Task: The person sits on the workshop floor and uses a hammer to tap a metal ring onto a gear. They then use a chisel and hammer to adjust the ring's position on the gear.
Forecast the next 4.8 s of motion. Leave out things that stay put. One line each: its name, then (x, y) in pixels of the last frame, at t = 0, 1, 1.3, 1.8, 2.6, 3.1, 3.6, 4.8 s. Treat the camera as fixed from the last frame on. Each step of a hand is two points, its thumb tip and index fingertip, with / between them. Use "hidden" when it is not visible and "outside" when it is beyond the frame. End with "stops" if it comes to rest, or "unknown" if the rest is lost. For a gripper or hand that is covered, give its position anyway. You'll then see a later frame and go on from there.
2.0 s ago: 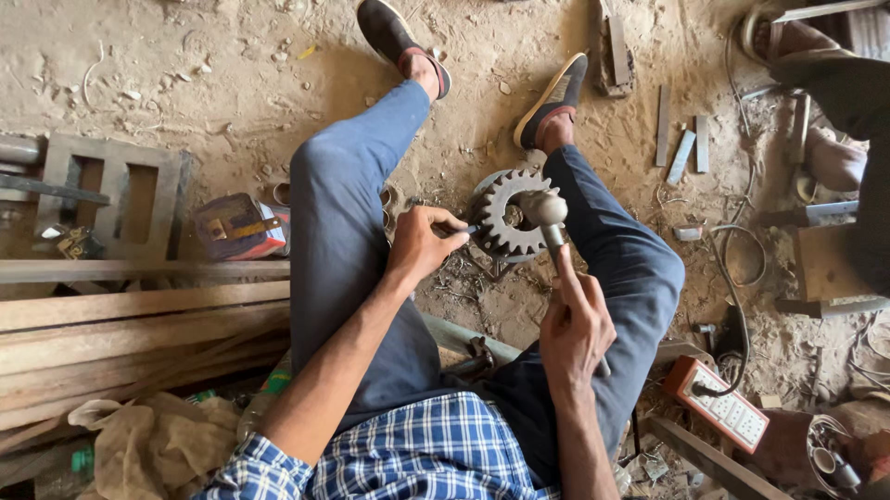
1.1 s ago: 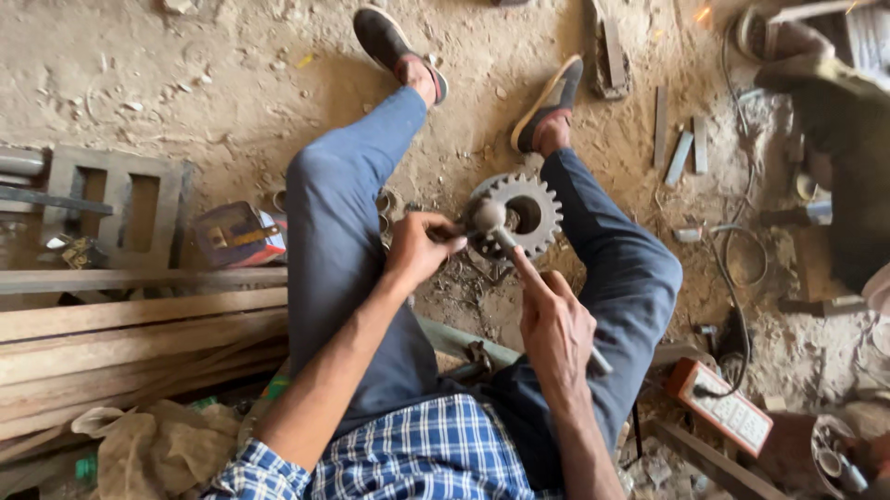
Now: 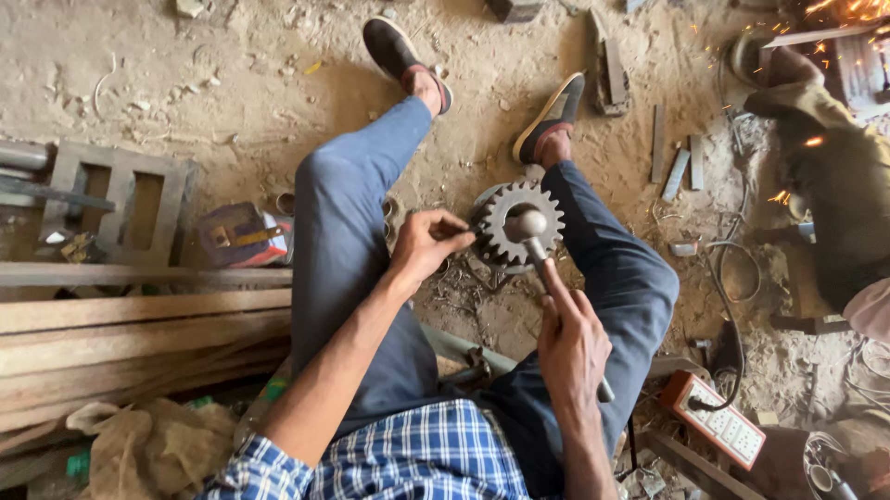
ball-peen hammer with metal handle: (538, 257) (529, 243) (589, 234) (517, 239) (518, 238) (679, 225) (562, 241) (568, 222)
thin flat grey metal chisel: (471, 233) (473, 224) (475, 222) (471, 222) (475, 222) (482, 215) stops
left hand: (469, 240)/(465, 231) (464, 231)/(454, 222) (464, 226)/(462, 222) (462, 226)/(452, 216) (463, 231)/(453, 218) (467, 224)/(465, 220) (471, 226)/(467, 222) (464, 227)/(455, 215)
right hand: (553, 299)/(557, 261) (538, 280)/(543, 251) (585, 274)/(606, 244) (514, 273)/(536, 251) (523, 265)/(542, 251) (630, 279)/(605, 264) (562, 280)/(548, 298) (551, 253)/(546, 255)

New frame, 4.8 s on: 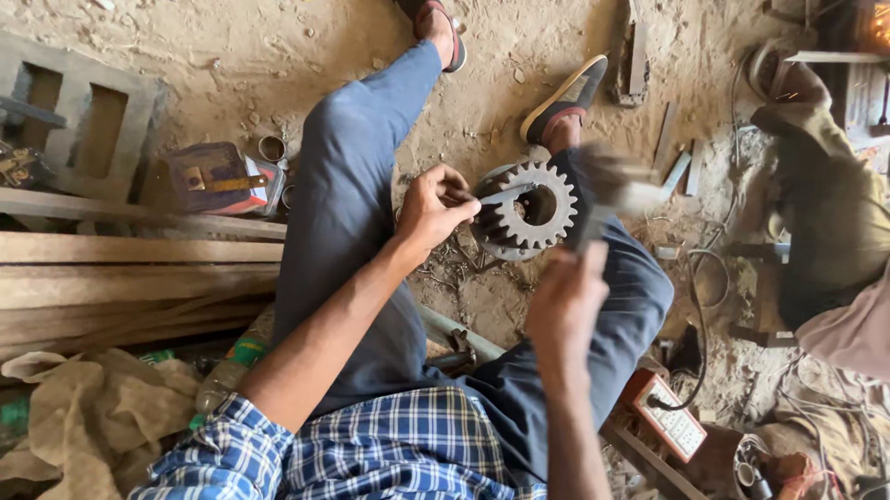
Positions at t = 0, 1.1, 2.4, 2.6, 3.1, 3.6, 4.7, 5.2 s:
ball-peen hammer with metal handle: (592, 222) (635, 218) (632, 224) (722, 260) (560, 241) (524, 244) stops
thin flat grey metal chisel: (499, 197) (490, 189) (506, 194) (499, 195) (478, 196) (455, 174) (311, 81) hidden
left hand: (473, 205)/(466, 189) (472, 198)/(476, 187) (484, 206)/(466, 196) (478, 204)/(459, 196) (467, 209)/(471, 189) (443, 194)/(445, 192) (316, 123)/(313, 106) (242, 272)/(224, 248)
right hand: (569, 252)/(560, 252) (620, 263)/(586, 278) (607, 276)/(589, 290) (648, 285)/(630, 284) (558, 270)/(555, 288) (530, 278)/(540, 291) (534, 279)/(539, 279) (520, 275)/(519, 276)

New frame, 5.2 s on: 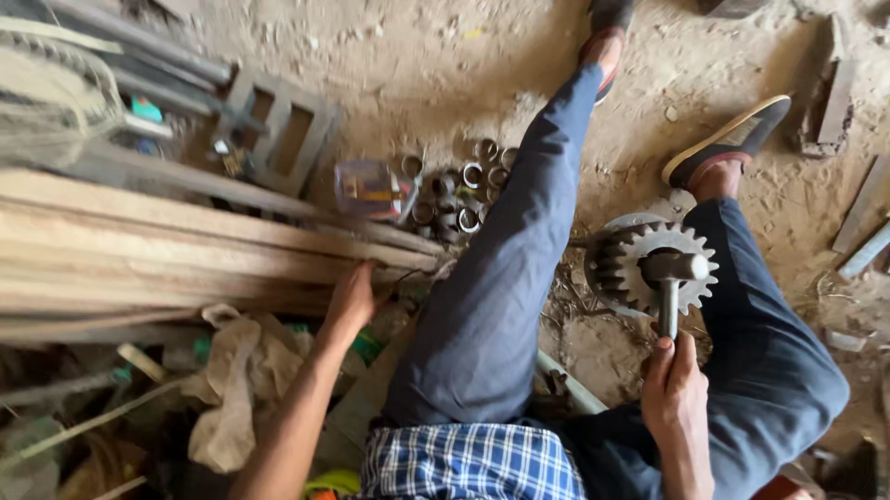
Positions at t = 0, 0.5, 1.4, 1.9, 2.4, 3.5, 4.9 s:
flat yellow metal strip: (374, 194) (374, 194) (468, 177) (554, 161) (654, 333) (656, 350) (641, 353)
metal ring: hidden hidden hidden (446, 180) (654, 308) (679, 338) (650, 354)
left hand: (387, 289)/(377, 266) (450, 197)/(438, 170) (423, 243)/(407, 224) (419, 187)/(451, 167) (637, 289)/(658, 297) (674, 327)/(686, 311) (652, 323)/(669, 337)
right hand: (664, 341)/(661, 341) (656, 329)/(661, 318) (374, 176)/(399, 136) (599, 184)/(588, 194) (725, 377)/(732, 369) (749, 405)/(746, 384) (727, 410)/(737, 384)

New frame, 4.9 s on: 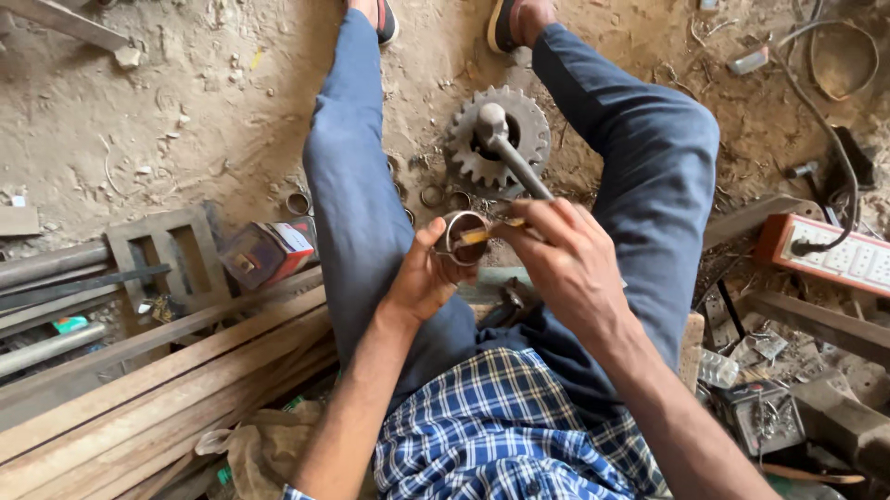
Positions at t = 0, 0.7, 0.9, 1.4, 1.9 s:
flat yellow metal strip: (489, 232) (511, 184) (503, 189) (489, 202) (490, 224)
metal ring: (464, 237) (481, 228) (481, 228) (470, 219) (461, 217)
left hand: (437, 216)/(474, 210) (492, 260)/(482, 203) (487, 254)/(480, 201) (476, 241)/(467, 189) (453, 232)/(459, 186)
right hand: (514, 243)/(497, 219) (498, 203)/(511, 199) (495, 212)/(503, 201) (484, 217)/(490, 200) (492, 231)/(498, 210)

